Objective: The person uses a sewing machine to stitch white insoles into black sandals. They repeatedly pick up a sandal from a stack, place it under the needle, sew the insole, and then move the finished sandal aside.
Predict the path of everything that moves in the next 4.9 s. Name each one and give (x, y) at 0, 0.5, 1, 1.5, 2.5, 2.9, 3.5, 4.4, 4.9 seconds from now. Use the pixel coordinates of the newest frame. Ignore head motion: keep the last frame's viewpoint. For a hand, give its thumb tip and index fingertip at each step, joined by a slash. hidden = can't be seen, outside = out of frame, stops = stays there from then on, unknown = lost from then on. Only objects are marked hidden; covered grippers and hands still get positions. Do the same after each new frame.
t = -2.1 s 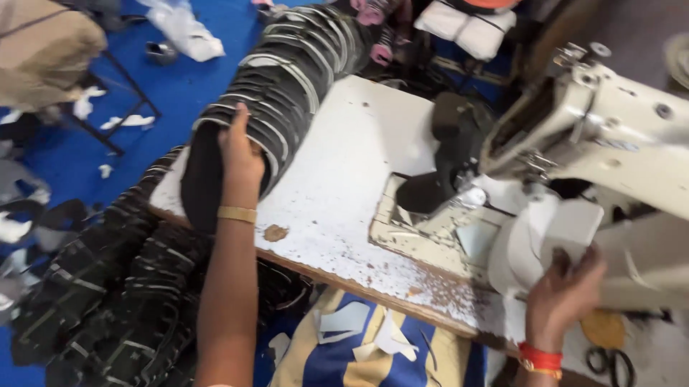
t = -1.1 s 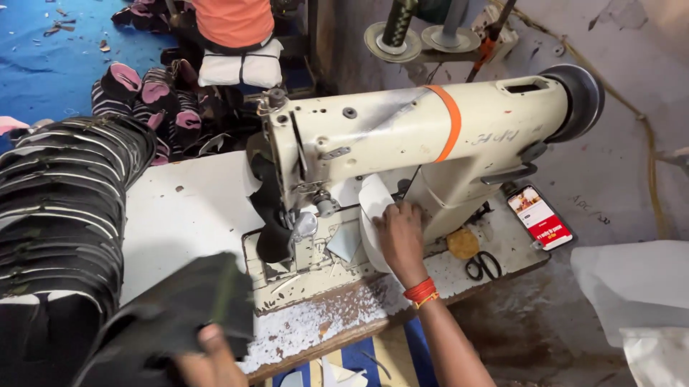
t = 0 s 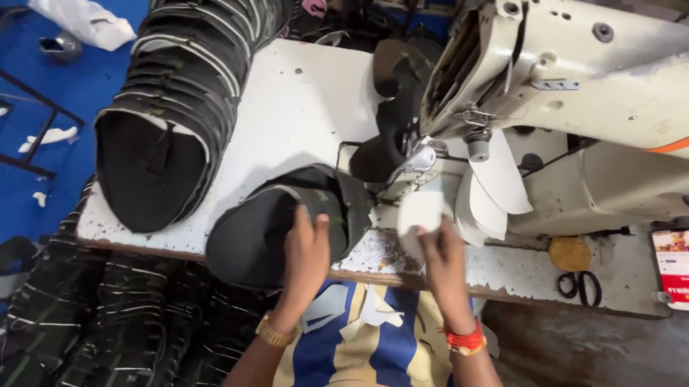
bunch of black shoe uppers: (285, 226) (241, 245) (153, 215) (124, 208) hidden hidden hidden hidden hidden
black shoe upper: hidden hidden hidden hidden (312, 242) (321, 236) (348, 228) (378, 177) (380, 170)
white half-round insole piece: (422, 220) (394, 252) (383, 269) (383, 264) (344, 298) (407, 232) hidden hidden hidden
left hand: (324, 217)/(312, 205) (275, 241)/(251, 221) (142, 167)/(130, 164) (150, 169)/(101, 159) (288, 273)/(307, 264) (309, 246)/(317, 228) (345, 237)/(350, 220) (397, 156)/(401, 137) (399, 144)/(407, 126)
right hand: (421, 232)/(422, 220) (391, 258)/(385, 236) (386, 271)/(383, 258) (385, 268)/(384, 255) (349, 301)/(341, 294) (412, 245)/(420, 210) (365, 269)/(374, 211) (390, 201)/(415, 167) (457, 136)/(476, 111)

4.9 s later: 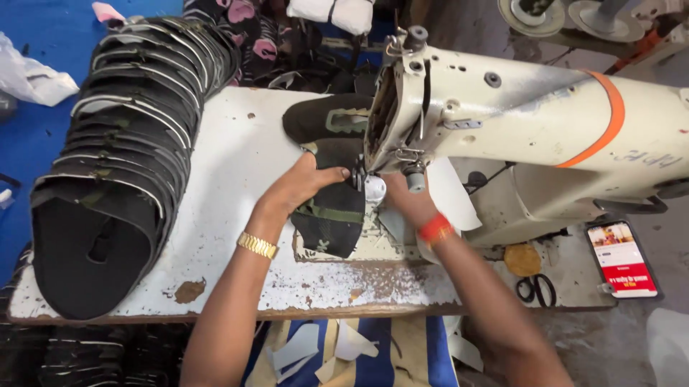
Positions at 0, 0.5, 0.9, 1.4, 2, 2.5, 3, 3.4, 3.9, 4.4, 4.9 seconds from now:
black shoe upper: (328, 118) (333, 102) (320, 128) stops
black shoe upper: (332, 199) (330, 196) (328, 186) (326, 198) (326, 203) (328, 184) stops
black shoe upper: (91, 247) (91, 247) (91, 247) (91, 247) (91, 247) (91, 247) (91, 247) (64, 267) (270, 279) (261, 286) (270, 283)
white half-round insole piece: hidden hidden hidden hidden hidden hidden (430, 185) (408, 255) (301, 317) (324, 313) (291, 250)
left hand: (346, 172)/(352, 153) (343, 164)/(343, 154) (330, 212)/(301, 170) (325, 221)/(288, 177) (328, 223)/(312, 179) (333, 148)/(308, 111) (216, 175)/(159, 167) (54, 219)/(64, 210) (258, 328)/(261, 324) (232, 298)/(249, 278) (265, 294)/(266, 271)
right hand: (402, 158)/(415, 133) (389, 137)/(393, 122) (381, 172)/(377, 149) (354, 251)/(357, 243) (333, 264)/(341, 246) (381, 203)/(387, 194) (444, 211)/(450, 199) (408, 258)/(412, 244) (316, 305)/(311, 299) (336, 309)/(327, 299) (308, 270)/(301, 234)

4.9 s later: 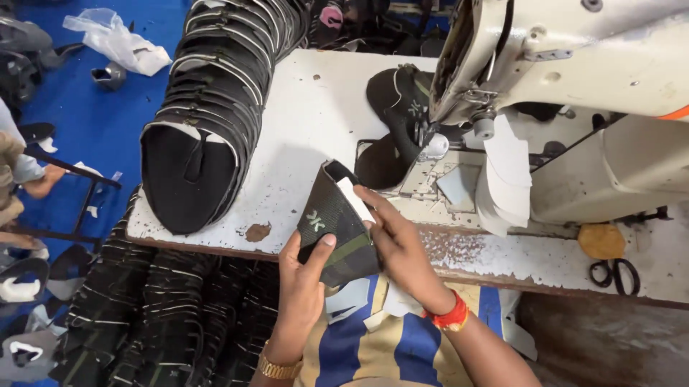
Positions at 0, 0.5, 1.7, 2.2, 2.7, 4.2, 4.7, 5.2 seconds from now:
black shoe upper: (336, 228) (339, 219) (398, 145) (393, 137) (396, 139) (401, 120) (383, 139) (383, 139)
black shoe upper: (188, 177) (188, 177) (188, 177) (188, 177) (188, 177) (188, 177) (188, 177) (160, 191)
left hand: (331, 237)/(332, 218) (327, 234)/(336, 220) (415, 125)/(423, 108) (407, 117)/(415, 99) (395, 146)/(372, 111) (425, 101)/(439, 32) (168, 162)/(133, 167) (158, 126)/(162, 123)
right hand: (371, 222)/(366, 187) (353, 257)/(355, 204) (441, 164)/(452, 141) (477, 59)/(494, 32) (469, 140)/(467, 132) (488, 145)/(509, 126) (483, 158)/(503, 119) (520, 211)/(518, 192)

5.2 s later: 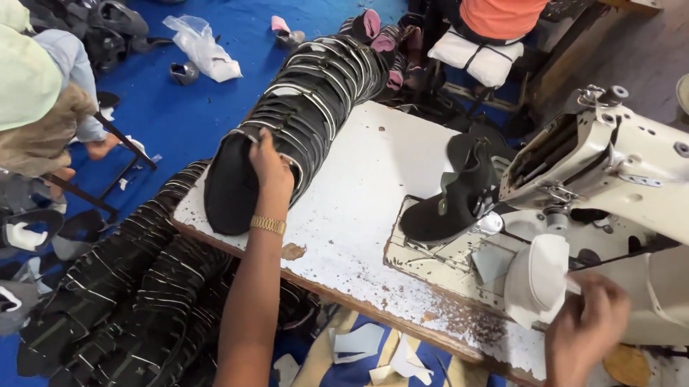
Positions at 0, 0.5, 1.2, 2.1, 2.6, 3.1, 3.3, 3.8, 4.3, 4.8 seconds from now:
black shoe upper: (450, 204) (450, 204) (450, 204) (450, 204) (450, 204) (450, 204) (450, 204) (485, 136) hidden hidden
black shoe upper: (239, 183) (267, 190) (369, 269) (391, 254) (424, 251) (462, 217) (458, 210) (459, 213) (459, 211) (451, 224)
white half-round insole piece: hidden (479, 315) (400, 328) (418, 248) hidden hidden hidden hidden hidden hidden
left hand: (266, 129)/(267, 127) (341, 206)/(331, 196) (345, 295)/(351, 279) (393, 262)/(395, 249) (456, 238)/(454, 226) (501, 204)/(505, 184) (494, 197)/(499, 182) (493, 195)/(499, 182) (471, 226)/(454, 183) (473, 247)/(476, 205)
right hand: (579, 303)/(582, 285) (481, 335)/(499, 310) (406, 332)/(402, 328) (411, 296)/(422, 247) (450, 292)/(468, 248) (479, 245)/(508, 217) (478, 235)/(502, 213) (497, 200)/(504, 183) (512, 226)/(516, 220) (458, 280)/(463, 274)

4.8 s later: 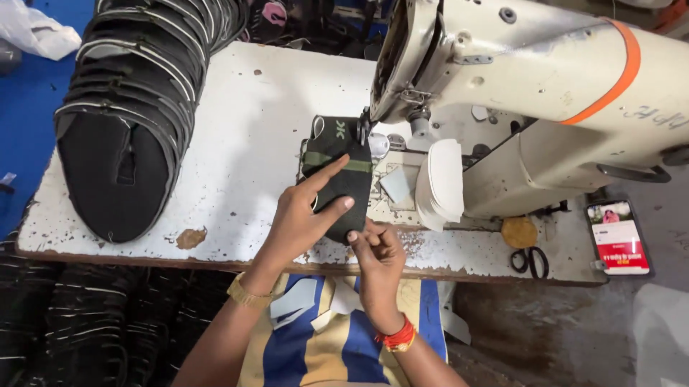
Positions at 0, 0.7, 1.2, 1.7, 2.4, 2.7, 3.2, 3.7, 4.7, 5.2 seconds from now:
black shoe upper: (338, 177) (338, 153) (344, 130) (344, 143) stops
black shoe upper: (113, 175) (113, 175) (113, 175) (113, 175) (108, 207) (92, 233) (8, 264) (270, 234) (283, 226) (305, 220)
white half-round insole piece: hidden hidden hidden (450, 186) (344, 261) (338, 259) (318, 283) (304, 276) (308, 213) hidden
left hand: (349, 201)/(342, 155) (355, 126)/(328, 80) (361, 108)/(339, 47) (37, 126)/(47, 136) (129, 132)/(92, 132) (100, 170)/(46, 177) (137, 210)/(127, 213) (235, 282)/(216, 270) (271, 237)/(277, 217) (290, 219)/(296, 211)
right hand: (353, 235)/(357, 227) (366, 172)/(374, 167) (432, 181)/(453, 178) (453, 214)/(458, 211) (354, 265)/(355, 254) (350, 266)/(349, 253) (327, 282)/(321, 276) (313, 278)/(308, 276) (319, 236)/(316, 201) (319, 261)/(323, 205)

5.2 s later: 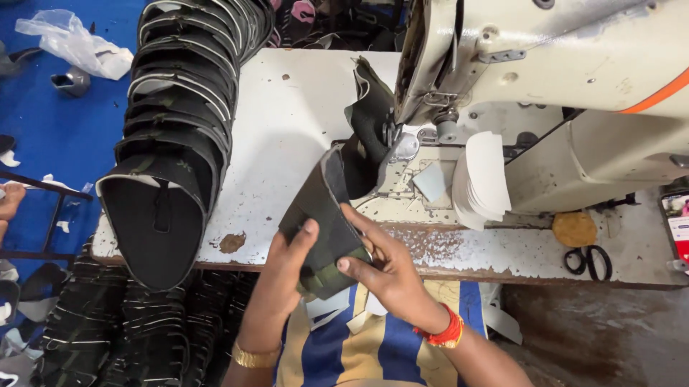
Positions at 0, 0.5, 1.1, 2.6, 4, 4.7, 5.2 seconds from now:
black shoe upper: (326, 224) (370, 188) (358, 160) (361, 176) (375, 138) stops
black shoe upper: (153, 226) (153, 226) (153, 226) (153, 226) (153, 226) (132, 254) (310, 218)
white half-round insole piece: hidden hidden hidden hidden hidden (440, 237) (326, 292)
left hand: (312, 224)/(318, 215) (380, 162)/(374, 143) (379, 128)/(383, 116) (379, 201)/(357, 143) (347, 126)/(313, 94) (115, 203)/(121, 201) (283, 298)/(285, 292)
right hand: (343, 265)/(343, 207) (394, 211)/(397, 166) (410, 163)/(418, 150) (379, 236)/(383, 227) (474, 179)/(498, 161) (456, 244)/(459, 234) (349, 294)/(338, 287)

